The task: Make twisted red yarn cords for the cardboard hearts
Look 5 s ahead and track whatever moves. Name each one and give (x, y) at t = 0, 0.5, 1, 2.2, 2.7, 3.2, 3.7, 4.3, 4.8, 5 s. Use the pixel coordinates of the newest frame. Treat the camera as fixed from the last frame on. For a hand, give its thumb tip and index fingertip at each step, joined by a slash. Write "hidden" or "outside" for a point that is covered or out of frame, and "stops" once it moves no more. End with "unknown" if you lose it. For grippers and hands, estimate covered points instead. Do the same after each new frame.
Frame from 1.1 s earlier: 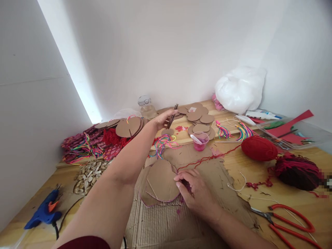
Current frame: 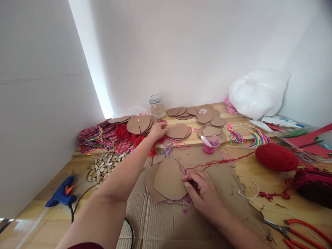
left hand: (171, 131)/(169, 126) (169, 126)/(167, 128) (167, 123)/(167, 123) (183, 142)/(180, 130) (186, 172)/(172, 181) outside outside (161, 226)/(150, 193) (172, 205)/(155, 165) (168, 210)/(154, 170)
right hand: (188, 183)/(184, 183) (188, 182)/(184, 182) (187, 183)/(184, 182) (188, 183)/(184, 182) (188, 178)/(185, 177) (189, 177)/(187, 173) (188, 175)/(189, 176) (187, 179)/(190, 175) (183, 192)/(182, 173) (186, 189)/(182, 174)

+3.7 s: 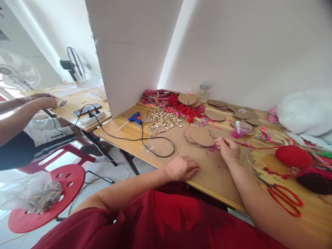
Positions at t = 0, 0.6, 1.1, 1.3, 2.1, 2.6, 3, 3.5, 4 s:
red yarn strand: (248, 146) (248, 146) (248, 146) (248, 146) (248, 146) (229, 142) (236, 142) (253, 154) (247, 149)
left hand: (198, 170)/(199, 170) (194, 149)/(193, 133) (200, 148)/(195, 125) (196, 149)/(194, 127) (195, 147)/(194, 129) (198, 142)/(196, 145) (199, 143)/(197, 145) (248, 157)/(245, 140) (244, 145)/(235, 146)
right hand: (218, 136)/(215, 140) (215, 139)/(216, 140) (208, 145)/(211, 137) (211, 145)/(211, 138) (216, 143)/(212, 136) (224, 140)/(227, 139) (238, 141)/(238, 142) (263, 148)/(264, 151) (273, 150)/(263, 144)

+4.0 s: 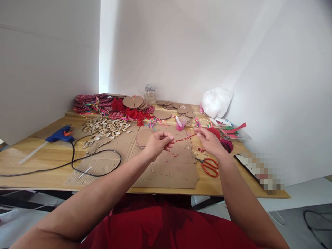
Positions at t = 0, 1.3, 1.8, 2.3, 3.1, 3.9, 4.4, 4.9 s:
red yarn strand: (182, 139) (168, 140) (158, 150) (119, 172) (95, 187) (142, 176) (131, 192) (134, 186)
red yarn ball: (214, 133) (209, 134) (210, 133) (209, 134) (208, 137) stops
left hand: (176, 137)/(172, 139) (137, 147)/(132, 150) (110, 149)/(106, 155) (84, 147)/(80, 152) (111, 162)/(115, 161) (122, 168)/(125, 167) (140, 167)/(145, 160) (146, 170)/(147, 151)
right hand: (197, 134)/(193, 131) (206, 132)/(209, 129) (207, 133)/(209, 128) (196, 145)/(194, 131) (115, 163)/(125, 167) (157, 147)/(161, 151) (143, 165)/(147, 168) (146, 167)/(148, 173)

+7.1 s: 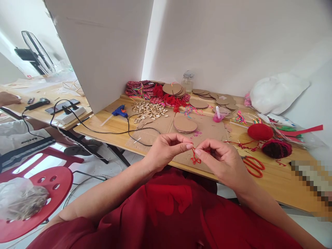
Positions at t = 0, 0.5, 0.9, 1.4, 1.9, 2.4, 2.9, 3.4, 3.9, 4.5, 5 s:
red yarn strand: (195, 156) (190, 161) (194, 161) (193, 161) (192, 161) (192, 162) (193, 162) (193, 162) (194, 162) (196, 158) (195, 162)
left hand: (194, 146)/(191, 145) (195, 145)/(192, 147) (199, 146)/(194, 147) (191, 143)/(195, 140) (192, 149)/(195, 147) (189, 148)/(189, 150) (188, 149)/(195, 143) (192, 155)/(195, 150) (191, 151)/(189, 153) (191, 146)/(193, 139) (215, 155)/(207, 153)
right hand: (195, 150)/(197, 156) (194, 152)/(186, 144) (195, 150)/(195, 152) (195, 149)/(197, 151) (195, 148)/(197, 153) (193, 150)/(196, 155) (194, 152)/(197, 155) (194, 153)/(198, 157) (193, 152)/(196, 158) (198, 148)/(199, 152) (195, 154)/(203, 156)

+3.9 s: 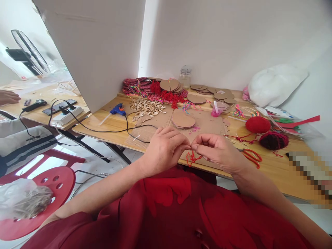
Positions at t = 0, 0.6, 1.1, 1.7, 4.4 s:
red yarn strand: (192, 156) (194, 152) (193, 155) (195, 152) (200, 151)
left hand: (189, 145)/(187, 147) (188, 140)/(190, 133) (211, 147)/(205, 146) (192, 136)/(193, 137) unknown
right hand: (191, 146)/(194, 151) (195, 142)/(197, 146) (193, 148)/(200, 149) (199, 143)/(203, 146) (206, 144)/(208, 148)

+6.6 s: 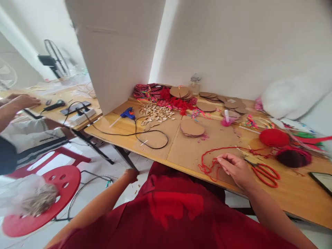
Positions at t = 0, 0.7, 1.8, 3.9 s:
red yarn strand: (210, 165) (220, 162) (223, 163) (181, 129)
left hand: (151, 173)/(149, 173) (212, 152)/(206, 161) (229, 163)/(218, 167) (133, 88)/(125, 94)
right hand: (217, 156)/(218, 161) (227, 162)/(227, 166) (232, 164)/(232, 169) (242, 142)/(239, 135)

